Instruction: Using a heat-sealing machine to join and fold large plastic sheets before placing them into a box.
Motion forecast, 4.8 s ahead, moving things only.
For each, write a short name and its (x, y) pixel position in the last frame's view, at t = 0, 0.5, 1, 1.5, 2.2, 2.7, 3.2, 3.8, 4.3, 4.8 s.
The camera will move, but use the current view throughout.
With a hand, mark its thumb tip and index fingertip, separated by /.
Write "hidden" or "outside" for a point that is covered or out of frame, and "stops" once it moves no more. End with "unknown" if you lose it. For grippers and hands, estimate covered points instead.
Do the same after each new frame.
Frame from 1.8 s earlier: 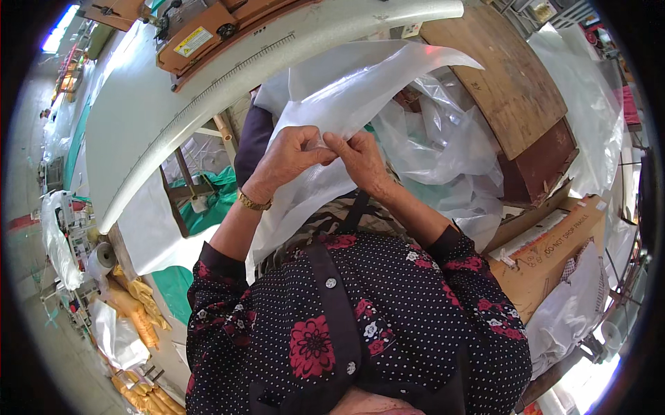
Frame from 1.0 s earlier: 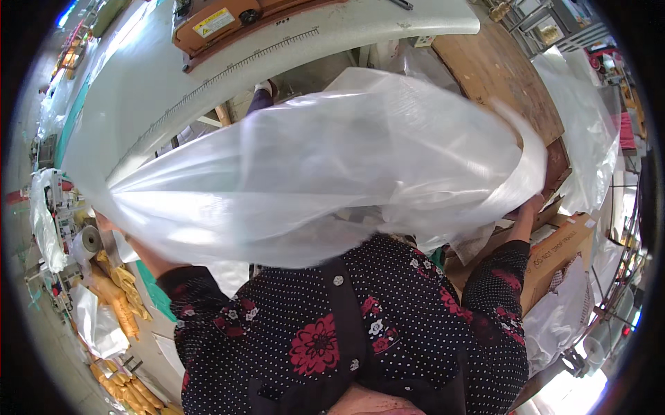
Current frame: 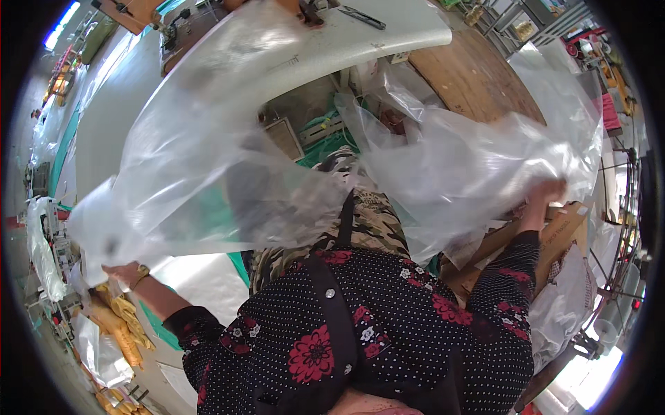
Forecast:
clear plastic sheet: (312, 187) (326, 167) (423, 122) (419, 170) (424, 182) stops
plywood board: (478, 81) (478, 81) (478, 81) (478, 81) (478, 81) (478, 81) (478, 81) (555, 133) (533, 121) (520, 122)
left hand: (92, 246)/(93, 231) (52, 225)/(56, 229) (337, 143)/(350, 132) (349, 183)/(355, 182) (326, 88)/(326, 68) (303, 80)/(328, 43) (302, 77)/(322, 36) stops
right hand: (553, 175)/(552, 170) (560, 156)/(562, 148) (362, 178)/(375, 125) (412, 180)/(415, 165) (486, 150)/(500, 139) (470, 169)/(491, 147) (484, 168)/(492, 148) (496, 166)/(501, 148) (528, 162)/(529, 147) (500, 186)/(505, 174)

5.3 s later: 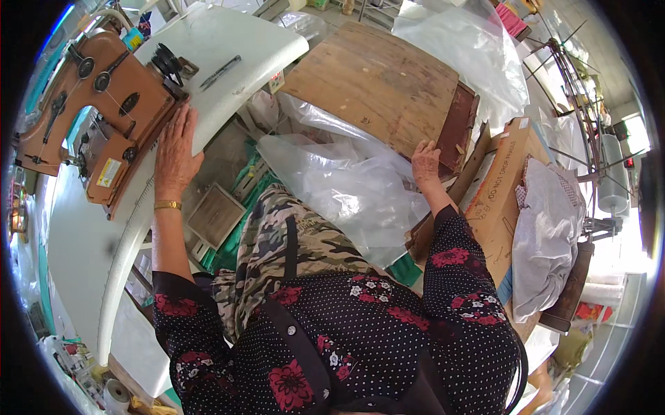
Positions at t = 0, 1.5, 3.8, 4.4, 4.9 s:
right hand: (421, 155)/(425, 140) (411, 146)/(427, 134) (403, 133)/(398, 138) (401, 137)/(392, 145) (438, 129)/(450, 132)

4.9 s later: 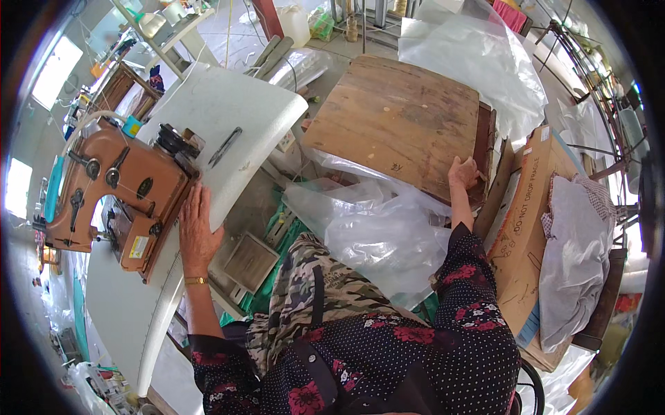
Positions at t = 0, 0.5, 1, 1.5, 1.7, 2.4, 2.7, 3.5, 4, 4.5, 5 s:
plywood board: (398, 119) (397, 114) (393, 117) (392, 117) (396, 118) (397, 119) (388, 137) stops
right hand: (458, 158)/(471, 158) (456, 146)/(464, 150) (454, 151)/(465, 153) (445, 151)/(457, 155) (442, 149)/(456, 150) (403, 178)/(404, 153) (401, 185)/(403, 155) (501, 232)/(516, 211) (433, 246)/(449, 227) (490, 183)/(493, 185) (484, 174)/(494, 179)

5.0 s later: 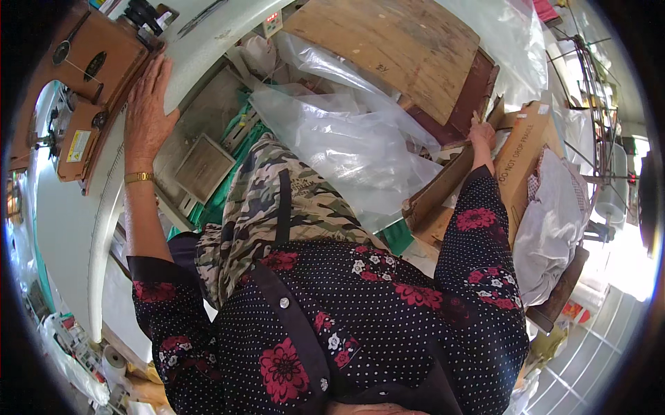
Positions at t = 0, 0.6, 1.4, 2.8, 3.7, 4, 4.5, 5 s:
left hand: (169, 106)/(168, 58) (169, 103)/(169, 57) (165, 102)/(167, 55) (177, 105)/(172, 58) (183, 101)/(172, 63) (171, 144)/(142, 119) (176, 287)/(155, 297) (183, 307)/(173, 320)
right hand: (474, 118)/(481, 127) (471, 128)/(479, 136) (464, 141)/(470, 149) (401, 115)/(412, 84) (403, 113)/(414, 82) (404, 109)/(415, 78) (194, 167)/(158, 164) (117, 221)/(88, 232)

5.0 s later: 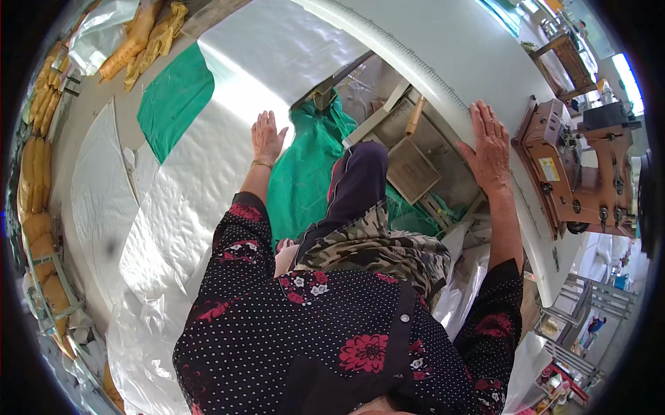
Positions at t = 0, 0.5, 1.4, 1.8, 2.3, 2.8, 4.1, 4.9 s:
left hand: (287, 130)/(270, 110) (293, 111)/(279, 90) (272, 105)/(274, 86) (271, 102)/(278, 85) (274, 100)/(279, 83) (281, 108)/(287, 79) unknown
right hand: (465, 143)/(476, 107) (464, 143)/(477, 108) (463, 144)/(481, 109) (464, 146)/(482, 111) (464, 147)/(482, 112) (464, 150)/(483, 117) (469, 162)/(490, 125) (497, 204)/(509, 172)

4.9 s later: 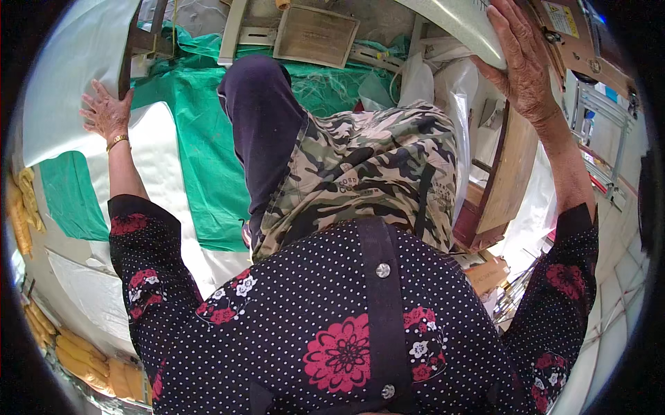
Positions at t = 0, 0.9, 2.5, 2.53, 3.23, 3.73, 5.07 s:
right hand: (478, 60)/(486, 3) (489, 75)/(495, 19) (487, 99)/(489, 48) (487, 99)/(489, 48) (487, 101)/(489, 49) (488, 105)/(493, 58) (457, 55)/(443, 13)

